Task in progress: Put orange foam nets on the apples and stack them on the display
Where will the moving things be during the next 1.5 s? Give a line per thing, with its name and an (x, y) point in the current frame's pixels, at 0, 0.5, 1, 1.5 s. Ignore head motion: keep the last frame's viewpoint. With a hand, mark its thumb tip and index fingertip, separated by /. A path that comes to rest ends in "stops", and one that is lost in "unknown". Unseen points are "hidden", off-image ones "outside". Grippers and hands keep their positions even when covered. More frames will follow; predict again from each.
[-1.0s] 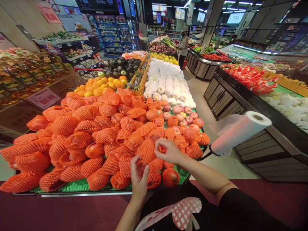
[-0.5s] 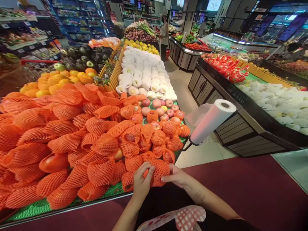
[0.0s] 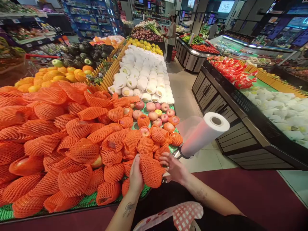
orange foam net with apple: (151, 171) (154, 172) (162, 157) (162, 158)
right hand: (170, 159)/(165, 158) (176, 159)/(170, 163) (171, 154)/(160, 153) (177, 146)/(161, 155)

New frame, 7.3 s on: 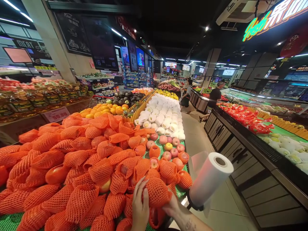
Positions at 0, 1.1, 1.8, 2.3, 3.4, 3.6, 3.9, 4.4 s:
orange foam net with apple: (157, 191) (161, 182) (150, 185) (146, 187) hidden hidden hidden hidden
orange foam net sleeve: hidden hidden hidden hidden (139, 133) (139, 133) (135, 134) (134, 174)
left hand: (145, 188)/(148, 183) (159, 201)/(155, 185) (146, 198)/(148, 194) (148, 198)/(140, 180) (113, 199)/(115, 199) (111, 197)/(113, 197) (107, 201)/(111, 200) (139, 200)/(130, 183)
right hand: (161, 186)/(155, 189) (167, 174)/(163, 176) (159, 181)/(154, 182) (161, 182)/(156, 178) (137, 155)/(137, 151) (127, 145)/(129, 141) (121, 143)/(121, 142) (132, 198)/(136, 186)

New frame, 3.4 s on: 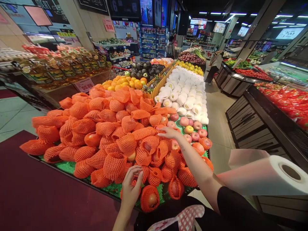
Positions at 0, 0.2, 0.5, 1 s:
orange foam net sleeve: (163, 112) (163, 112) (157, 112) (162, 157)
left hand: (141, 172)/(142, 172) (139, 170)/(141, 170) (136, 173)/(139, 172) (165, 180)/(157, 163)
right hand: (159, 135)/(159, 130) (150, 123)/(152, 119) (144, 120)/(143, 119) (162, 181)/(164, 170)

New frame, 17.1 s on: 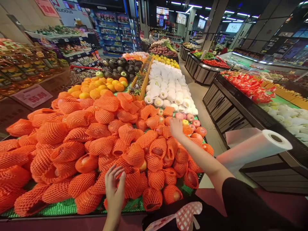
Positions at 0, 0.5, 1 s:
orange foam net sleeve: (167, 132) (141, 155) (172, 196)
left hand: (124, 171)/(123, 168) (145, 174)/(143, 165) (175, 187)/(170, 184)
right hand: (169, 125)/(168, 123) (153, 158)/(153, 157) (181, 205)/(186, 204)

